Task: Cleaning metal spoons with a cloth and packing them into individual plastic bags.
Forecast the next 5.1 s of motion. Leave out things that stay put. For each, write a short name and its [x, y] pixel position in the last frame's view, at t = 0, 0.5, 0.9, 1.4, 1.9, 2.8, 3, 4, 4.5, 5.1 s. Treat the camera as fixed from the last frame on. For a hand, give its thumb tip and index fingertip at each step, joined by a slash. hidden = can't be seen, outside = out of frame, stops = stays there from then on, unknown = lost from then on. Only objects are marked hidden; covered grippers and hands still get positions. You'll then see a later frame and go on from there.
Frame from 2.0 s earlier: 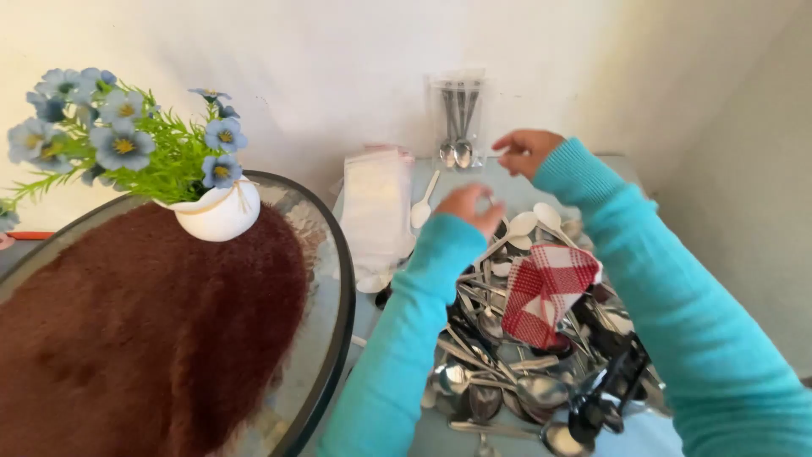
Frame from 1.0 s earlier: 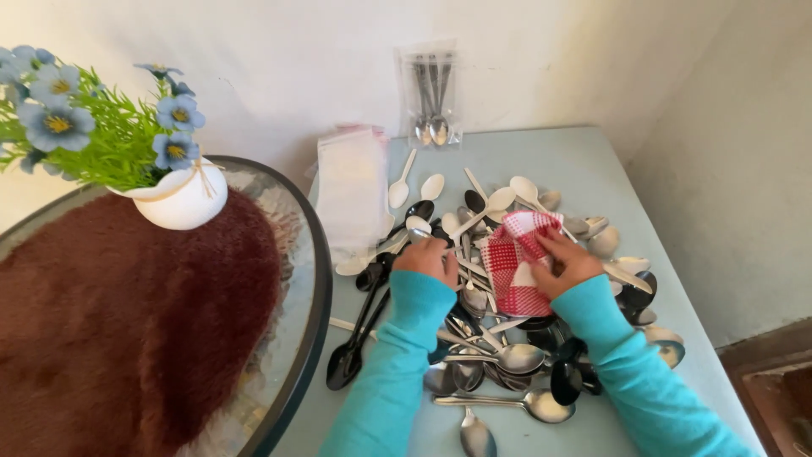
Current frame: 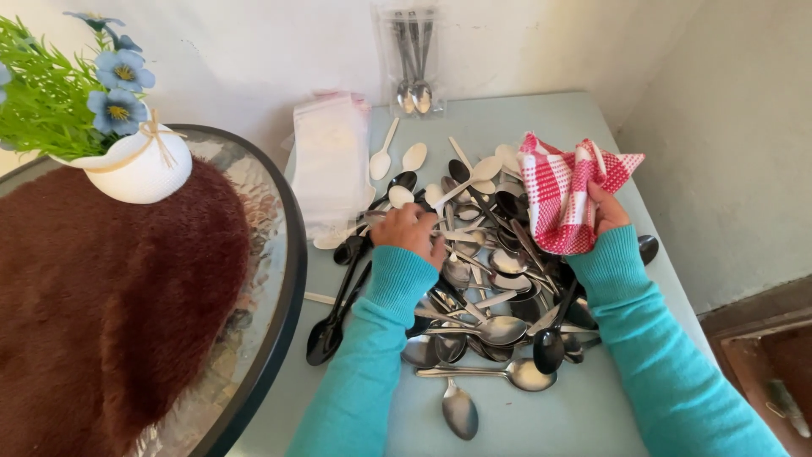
metal spoon: [500, 373] [500, 373] [500, 373] [500, 373] [500, 373] [500, 373] [500, 373] [500, 373] [500, 373] [518, 362]
metal spoon: [477, 330] [477, 330] [477, 330] [477, 330] [477, 330] [477, 330] [477, 330] [485, 324] [526, 366] [536, 400]
metal spoon: hidden hidden hidden [466, 273] [440, 270] [450, 266] hidden hidden hidden hidden
left hand: [441, 238]/[432, 223] [501, 312]/[479, 287] [493, 319]/[479, 295] [497, 275]/[480, 274] [430, 200]/[425, 212] [445, 244]/[434, 250] [450, 263]/[434, 271] [484, 311]/[462, 309] [502, 369]/[482, 360] [500, 368]/[489, 363]

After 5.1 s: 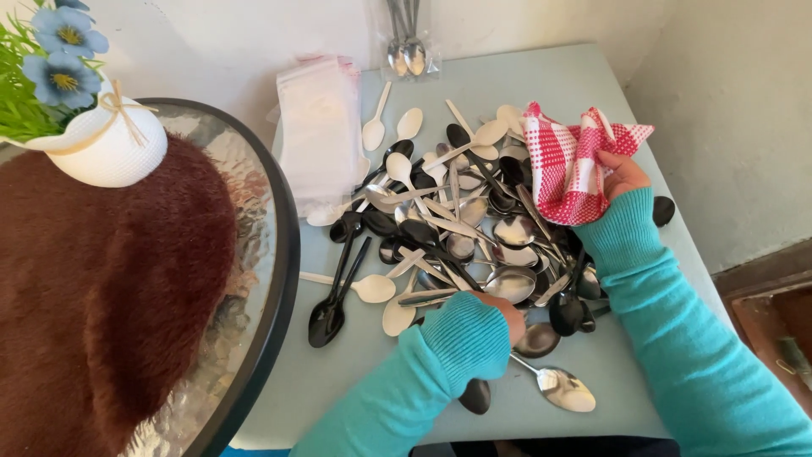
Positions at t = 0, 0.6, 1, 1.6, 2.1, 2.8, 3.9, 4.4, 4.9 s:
red and white checkered cloth: [575, 161] [570, 162] [555, 169] [524, 179] [587, 149] [611, 141] [486, 200] stops
metal spoon: [523, 338] [463, 233] [451, 184] [446, 182] [448, 163] [456, 150] [459, 140] [470, 158] [466, 182]
metal spoon: [543, 376] [505, 214] [476, 154] [448, 137] [461, 216] hidden hidden hidden hidden
metal spoon: hidden hidden hidden hidden hidden hidden hidden [521, 213] [559, 182]
left hand: [504, 343]/[493, 338] [460, 239]/[469, 233] [458, 197]/[455, 199] [442, 186]/[458, 197] [444, 192]/[455, 203] [444, 186]/[449, 194] [449, 179]/[460, 211] [461, 192]/[470, 214] [459, 208]/[448, 204]
right hand: [604, 145]/[583, 148] [598, 144]/[579, 148] [578, 149]/[561, 149] [546, 171]/[541, 145] [598, 148]/[601, 136] [617, 142]/[633, 133] [524, 244]/[513, 202] [506, 228]/[513, 224] [589, 148]/[589, 148]

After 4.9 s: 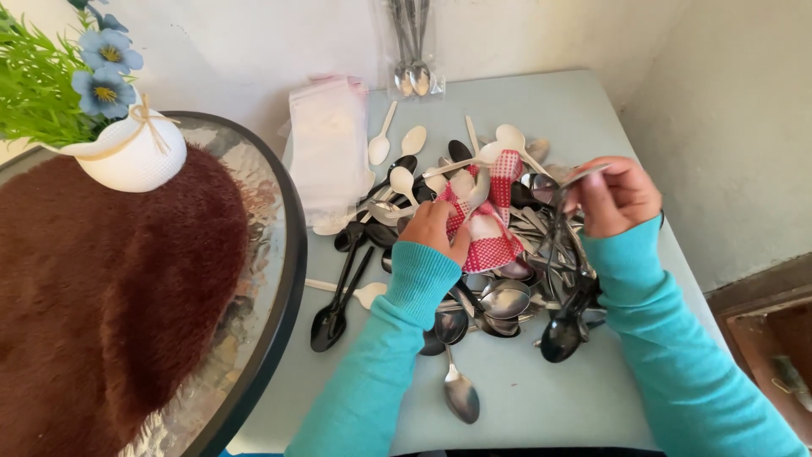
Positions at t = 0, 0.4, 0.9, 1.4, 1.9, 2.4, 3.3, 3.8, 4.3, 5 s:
red and white checkered cloth: [488, 220] [488, 220] [488, 220] [488, 220] [488, 220] [488, 220] [489, 209] [524, 185] [563, 158] [500, 207]
metal spoon: [561, 203] [531, 201] [447, 161] [441, 168] [437, 173] [442, 176] [428, 174] [413, 165] [445, 169] hidden
metal spoon: hidden hidden hidden [558, 239] [571, 228] [494, 189] [401, 177] [386, 169] [419, 163] hidden
left hand: [463, 226]/[453, 222] [519, 242]/[516, 210] [454, 198]/[450, 194] [437, 196]/[455, 198] [445, 199]/[459, 199] [462, 204]/[469, 206] [435, 197]/[441, 177] [417, 190]/[427, 176] [435, 198]/[449, 187] [494, 228]/[498, 209]
right hand: [589, 171]/[589, 172] [565, 180]/[565, 182] [564, 239]/[562, 233] [546, 239]/[542, 233] [572, 186]/[570, 179] [490, 250]/[489, 251] [490, 251]/[471, 224] [567, 177]/[563, 191] [628, 163]/[625, 169] [510, 223]/[516, 201]

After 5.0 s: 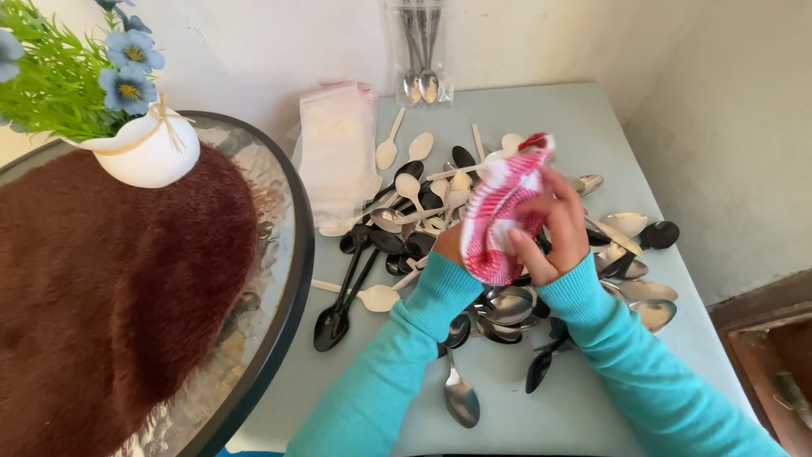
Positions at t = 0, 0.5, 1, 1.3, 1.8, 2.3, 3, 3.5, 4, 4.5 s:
red and white checkered cloth: [505, 209] [531, 224] [524, 239] [536, 228] [534, 223] [533, 216] [544, 229] [555, 236] [550, 239] [605, 208]
metal spoon: hidden hidden [546, 205] [558, 200] [546, 211] [535, 221] [541, 240] [547, 263] [537, 248] [540, 250]
metal spoon: hidden hidden hidden hidden hidden hidden [514, 236] [515, 246] [519, 233] [532, 217]
left hand: [497, 232]/[502, 213] [521, 262]/[519, 228] [516, 240]/[526, 227] [520, 239]/[526, 231] [517, 239]/[520, 236] [512, 240]/[509, 236] [516, 245]/[510, 241] [518, 252]/[513, 249] [516, 246]/[511, 238] [506, 244]/[498, 249]
right hand: [514, 227]/[520, 205] [530, 205]/[546, 194] [531, 223]/[535, 208] [537, 208]/[548, 198] [574, 178]/[584, 170] [549, 195]/[559, 180] [544, 217]/[542, 202] [565, 208]/[561, 203] [567, 204]/[555, 204] [623, 223]/[642, 229]

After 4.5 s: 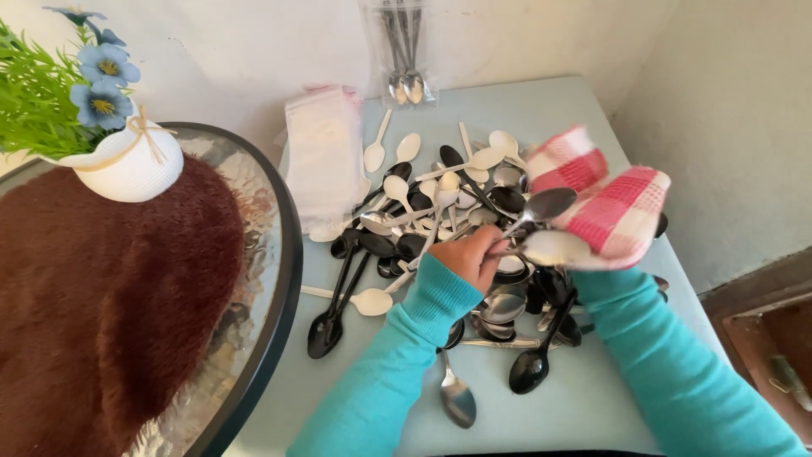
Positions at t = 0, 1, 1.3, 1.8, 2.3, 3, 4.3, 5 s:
red and white checkered cloth: [601, 203] [529, 225] [513, 240] [523, 231] [556, 203] [535, 218] [546, 217] [561, 207]
metal spoon: [538, 249] [530, 252] [528, 258] [520, 248] [541, 265] [544, 275] [546, 289] [548, 288]
metal spoon: [529, 216] [509, 221] [513, 207] [508, 198] [531, 216] [514, 238] [520, 244] [525, 241]
left hand: [504, 243]/[496, 249] [496, 244]/[486, 249] [492, 244]/[483, 247] [488, 230]/[478, 243] [507, 252]/[499, 248] [519, 246]/[503, 253] [520, 253]/[502, 262] [521, 256]/[503, 263]
right hand: [620, 217]/[639, 222] [582, 227]/[590, 228] [562, 204]/[568, 205] [567, 218]/[567, 218] [562, 206]/[560, 208] [542, 190]/[535, 200] [531, 199]/[536, 194] [565, 189]/[570, 187]

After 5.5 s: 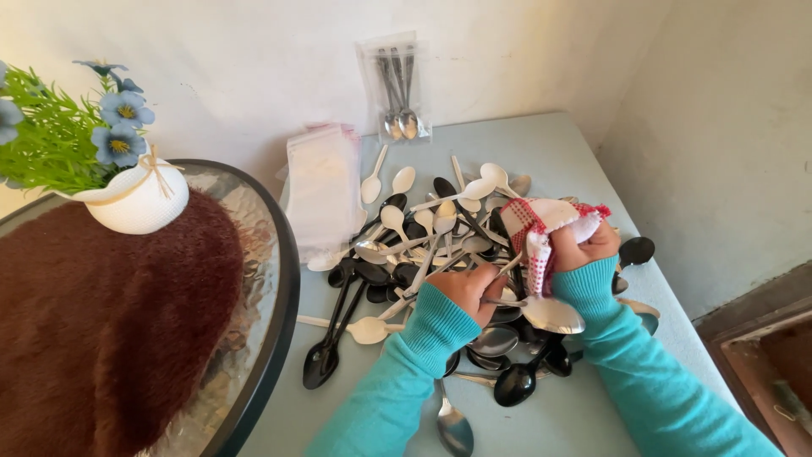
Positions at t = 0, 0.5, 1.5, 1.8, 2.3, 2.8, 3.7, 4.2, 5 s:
red and white checkered cloth: [546, 232] [531, 241] [519, 251] [532, 245] [541, 244] [547, 243] [656, 212] [486, 291] [537, 226]
metal spoon: [533, 311] [535, 310] [526, 301] [525, 300] [525, 301] [514, 283] [524, 255] [518, 261] [508, 272]
metal spoon: [511, 264] [506, 268] [495, 265] [502, 254] [505, 253] [499, 233] [512, 260] stops
left hand: [504, 281]/[489, 289] [507, 281]/[490, 286] [497, 274]/[482, 282] [497, 272]/[482, 282] [498, 274]/[483, 282] [487, 257]/[478, 276] [506, 284]/[506, 295] [510, 291]/[500, 291] [506, 282]/[507, 276]
right hand: [551, 217]/[556, 213] [522, 225]/[527, 225] [514, 238]/[514, 238] [536, 224]/[538, 234] [550, 216]/[547, 228] [561, 214]/[551, 226] [553, 235]/[558, 210] [494, 322]/[484, 262] [533, 221]/[558, 190]

